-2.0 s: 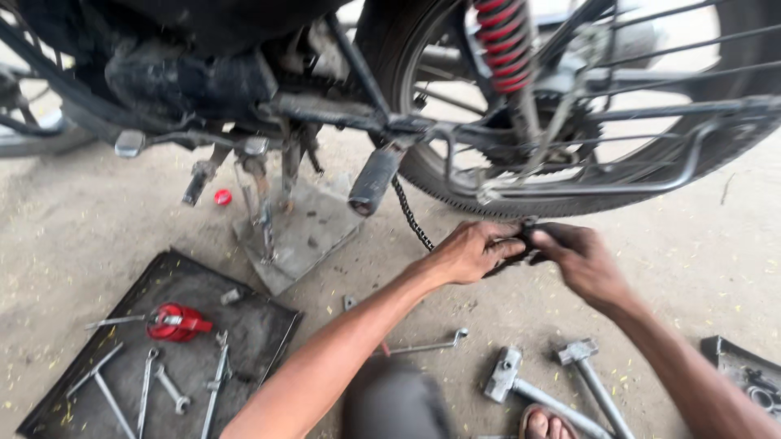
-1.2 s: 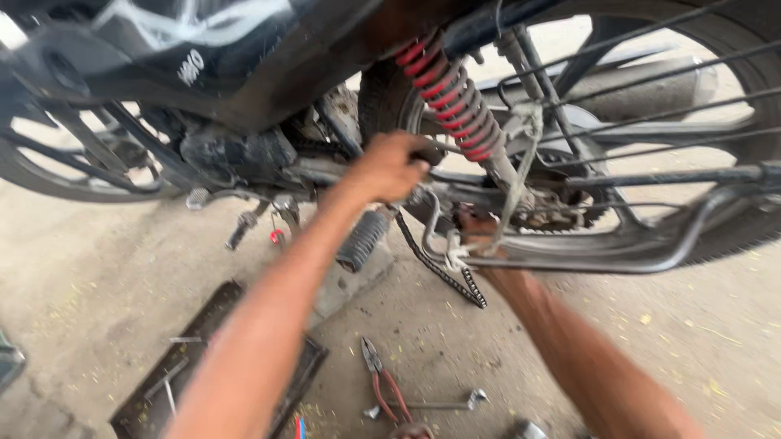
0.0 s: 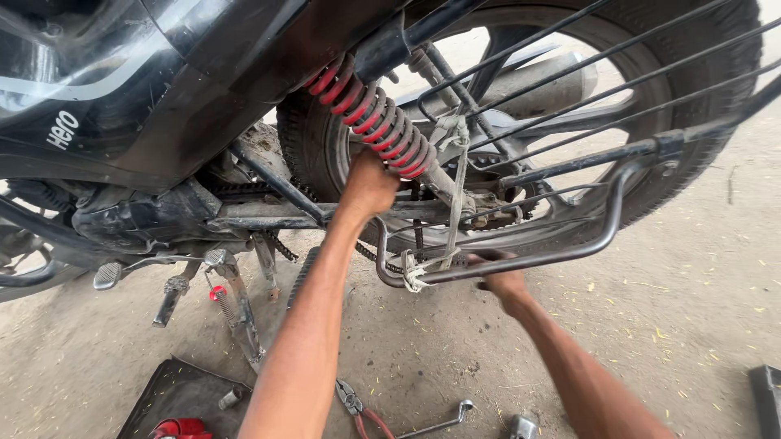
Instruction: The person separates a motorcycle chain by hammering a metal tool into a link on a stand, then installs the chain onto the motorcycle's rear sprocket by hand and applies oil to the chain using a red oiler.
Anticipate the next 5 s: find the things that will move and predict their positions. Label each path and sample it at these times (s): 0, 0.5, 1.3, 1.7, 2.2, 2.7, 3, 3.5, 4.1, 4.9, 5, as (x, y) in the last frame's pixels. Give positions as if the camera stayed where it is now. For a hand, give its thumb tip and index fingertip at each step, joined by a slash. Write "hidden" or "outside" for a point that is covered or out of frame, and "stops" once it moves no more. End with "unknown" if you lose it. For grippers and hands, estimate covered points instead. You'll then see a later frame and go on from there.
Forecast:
black motorcycle drive chain: (417, 232) (418, 238) (420, 238) (418, 232) (353, 247) (295, 196) (383, 240) (293, 242) (297, 242) (374, 175) (376, 174)
motorcycle rear wheel: (488, 152) (491, 154) (494, 158) (489, 159) (500, 163) (510, 166) (516, 154) (519, 158) (505, 156) stops
left hand: (403, 165)/(405, 148) (413, 164)/(416, 149) (436, 201)/(437, 175) (430, 198)/(427, 169) (268, 240)/(280, 224) (358, 326)/(348, 322) (322, 260)/(311, 261) (326, 246)/(325, 246) (307, 249)/(321, 253) (332, 229)/(332, 227) (334, 231)/(335, 230)
right hand: (471, 257)/(472, 259) (616, 221)/(636, 218) (631, 195)/(698, 193) (615, 210)/(666, 215) unknown

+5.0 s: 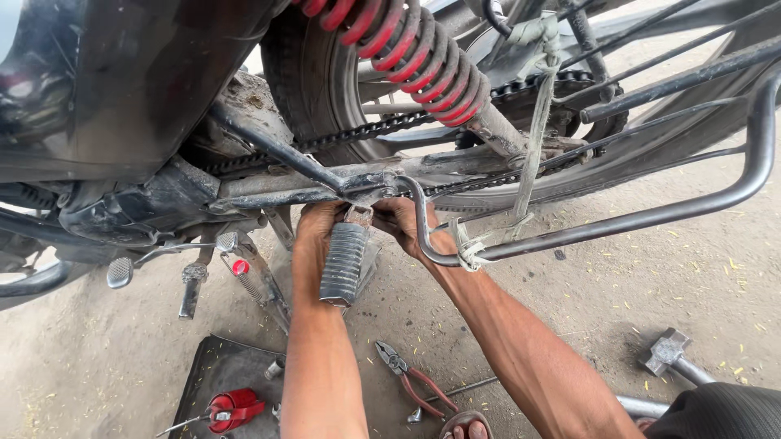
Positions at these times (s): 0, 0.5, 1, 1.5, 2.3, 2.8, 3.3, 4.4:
black motorcycle drive chain: (390, 124) (386, 125) (373, 135) (394, 134) (394, 134) (394, 137) (381, 133) (393, 132)
left hand: (351, 197)/(352, 195) (358, 191)/(360, 194) (388, 198)/(386, 191) (299, 289)/(295, 286) (434, 253)/(426, 243) (458, 196)/(439, 208) (434, 208)/(428, 209) (440, 206)/(427, 187)
right hand: (379, 203)/(377, 201) (396, 191)/(398, 195) (406, 194)/(406, 191) (425, 248)/(427, 243) (440, 245)/(439, 234) (498, 229)/(495, 221) (483, 227)/(479, 224) (454, 204)/(458, 196)

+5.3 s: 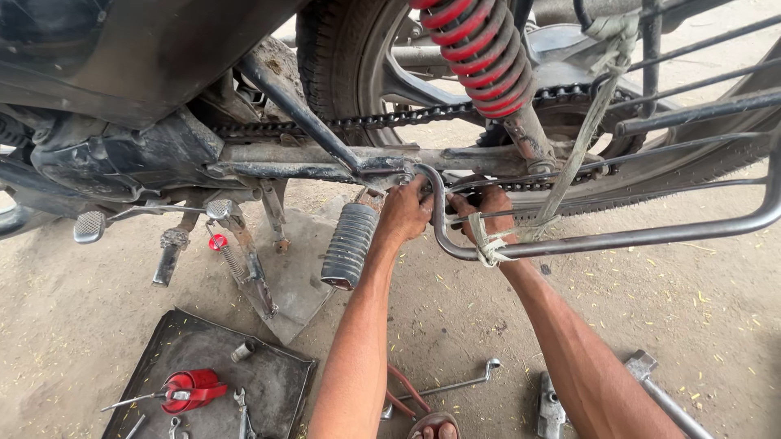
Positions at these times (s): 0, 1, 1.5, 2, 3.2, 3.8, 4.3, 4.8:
black motorcycle drive chain: (415, 117) (366, 129) (366, 129) (366, 129) (399, 130) (387, 129) stops
left hand: (440, 198)/(431, 185) (387, 227)/(375, 218) (314, 263)/(304, 256) (446, 246)/(432, 221) (439, 205)/(442, 192) (442, 197)/(437, 183) (442, 197)/(438, 184) (441, 203)/(437, 189)
right hand: (453, 197)/(461, 203) (456, 222)/(458, 213) (448, 251)/(449, 229) (451, 240)/(448, 228) (446, 211)/(452, 209) (441, 202)/(450, 196) (444, 200)/(450, 199) (454, 201)/(449, 196)

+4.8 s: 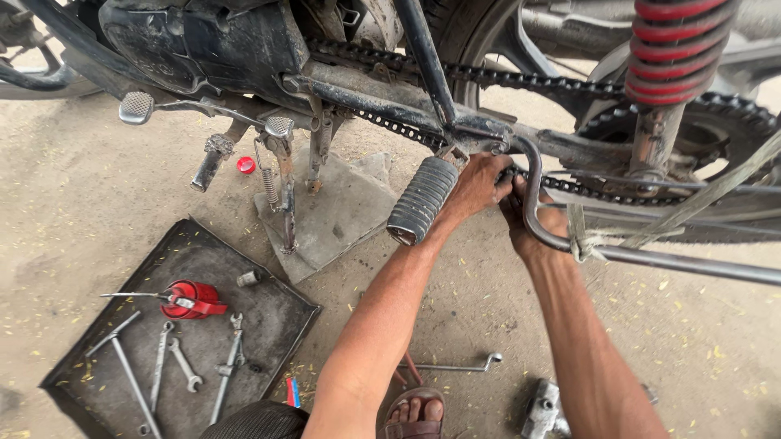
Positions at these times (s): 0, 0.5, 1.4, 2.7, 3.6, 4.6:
black motorcycle drive chain: (512, 80) (523, 84) (518, 83) (493, 101) (480, 105) (482, 100)
red-handled pliers: (406, 366) (407, 369) (486, 269) (512, 235) (506, 242) (492, 252)
left hand: (508, 183)/(507, 168) (514, 187)/(513, 169) (512, 158)/(507, 166) (487, 166)/(496, 169) (479, 167)/(487, 173) (478, 175)/(472, 173)
right hand: (527, 183)/(522, 178) (409, 326)/(414, 321) (466, 291)/(462, 281) (532, 242)/(493, 248) (525, 250)/(511, 241) (510, 255)/(492, 262)

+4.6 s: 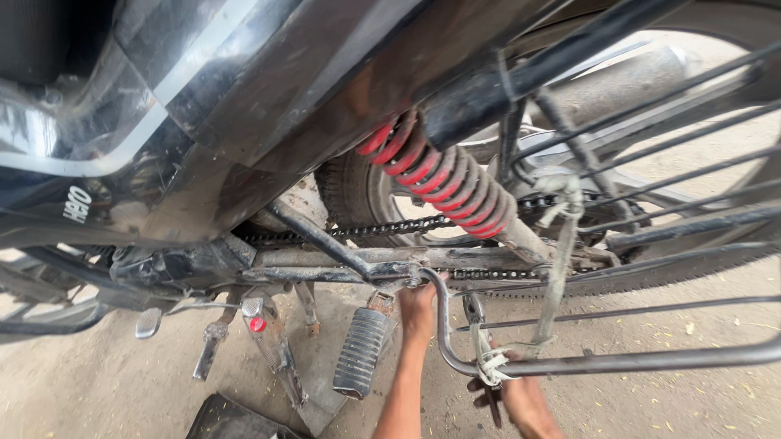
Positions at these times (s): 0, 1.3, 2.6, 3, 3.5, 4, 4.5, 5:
black motorcycle drive chain: (409, 226) (431, 274) (333, 287) (333, 287) (333, 287) (465, 201) (456, 217) (444, 238)
red-handled pliers: (483, 349) (645, 371) (452, 429) stops
red oil can: hidden hidden outside outside outside outside (290, 421) (520, 410)
left hand: (437, 283)/(435, 280) (464, 285)/(447, 275) (320, 260)/(338, 258) (252, 355)/(244, 336) outside (233, 438)/outside (281, 392)/(277, 394) outside
right hand: (493, 353)/(480, 363) (703, 391)/(661, 362) (455, 399)/(456, 388) (405, 436)/(409, 419) outside (459, 277)/(436, 288) (528, 309)/(541, 296) outside

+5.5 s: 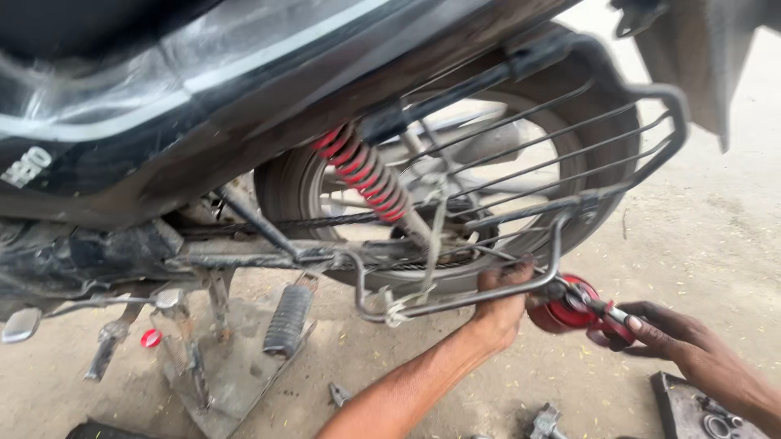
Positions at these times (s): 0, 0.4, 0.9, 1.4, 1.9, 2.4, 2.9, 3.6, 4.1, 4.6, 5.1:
red oil can: (565, 305) (573, 267) (556, 270) (565, 275) (558, 271) stops
left hand: (530, 259)/(531, 264) (533, 240)/(543, 240) (461, 395)/(461, 395) (428, 376)/(439, 353) (433, 385)/(430, 348) (434, 385)/(430, 348) (437, 386)/(431, 348) stops
right hand: (627, 318)/(620, 320) (655, 241)/(629, 257) (635, 244)/(612, 258) (644, 250)/(622, 264) (638, 244)/(615, 256) (637, 244)/(614, 257) (637, 243)/(616, 254) (626, 249)/(612, 249) (634, 243)/(618, 251) stops

